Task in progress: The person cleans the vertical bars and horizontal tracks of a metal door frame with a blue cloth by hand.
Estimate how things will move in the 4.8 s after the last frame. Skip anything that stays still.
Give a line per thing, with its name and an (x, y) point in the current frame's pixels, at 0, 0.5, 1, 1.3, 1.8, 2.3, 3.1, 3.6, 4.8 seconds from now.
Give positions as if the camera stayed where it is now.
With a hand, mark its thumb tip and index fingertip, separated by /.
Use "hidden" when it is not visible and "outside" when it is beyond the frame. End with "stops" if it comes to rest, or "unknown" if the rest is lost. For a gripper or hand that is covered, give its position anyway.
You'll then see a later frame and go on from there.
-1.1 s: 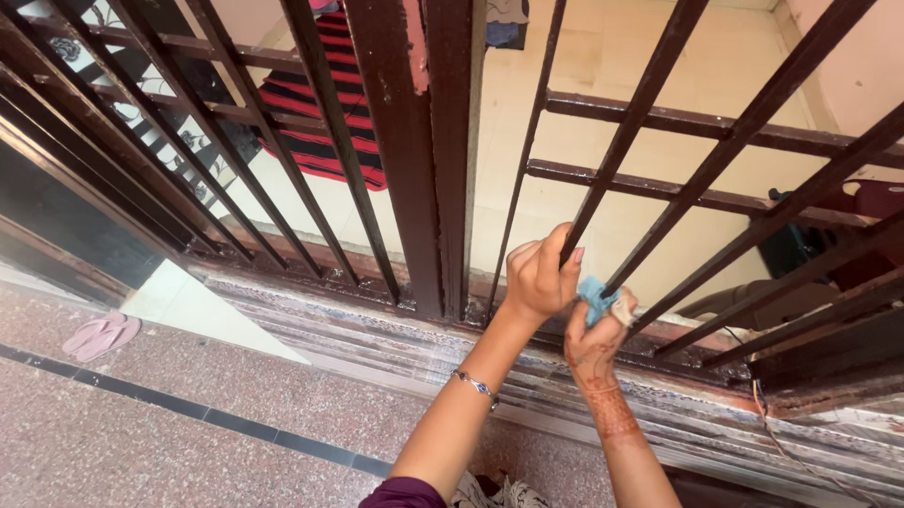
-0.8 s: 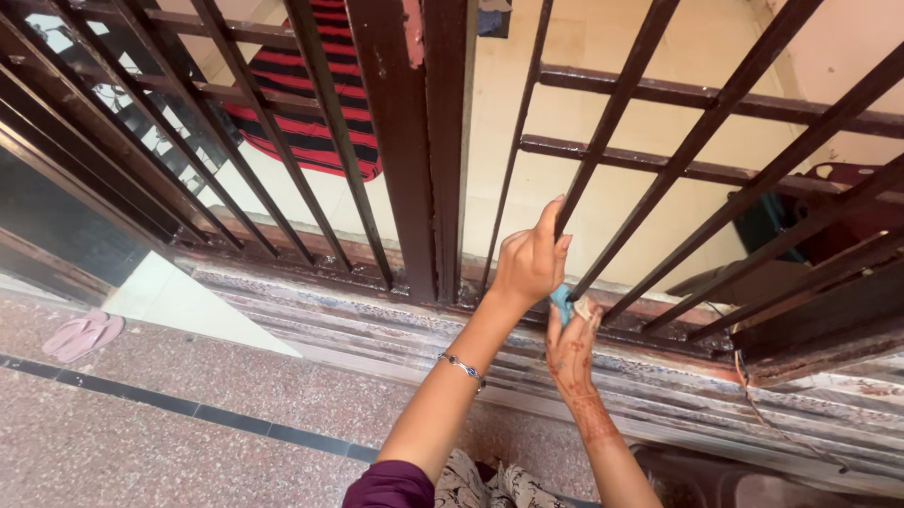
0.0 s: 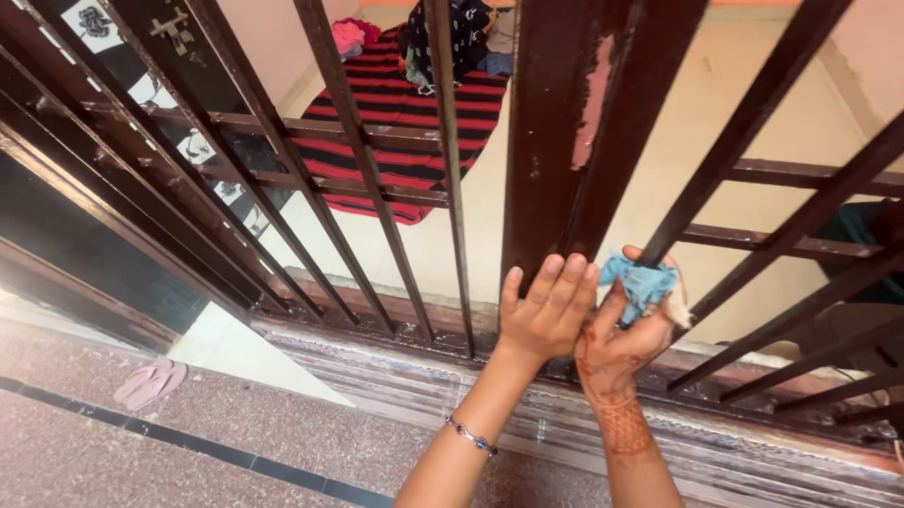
blue cleaning cloth: (640, 286) (601, 332) (570, 374) (595, 354) (575, 345) (578, 349) (611, 397) (660, 376) (680, 369)
left hand: (589, 293)/(590, 262) (590, 302)/(598, 261) (584, 298)/(586, 258) (580, 297)/(580, 261) (569, 290)/(562, 259) (559, 278)/(543, 278) (557, 278)/(543, 281) (549, 276)/(535, 283) (539, 267)/(521, 280)
right hand: (619, 275)/(649, 253) (585, 326)/(601, 315) (572, 385)/(587, 348) (593, 380)/(607, 368) (579, 374)/(583, 349) (586, 380)/(584, 360) (604, 421)/(606, 389) (615, 368)/(624, 350) (668, 381)/(673, 356)

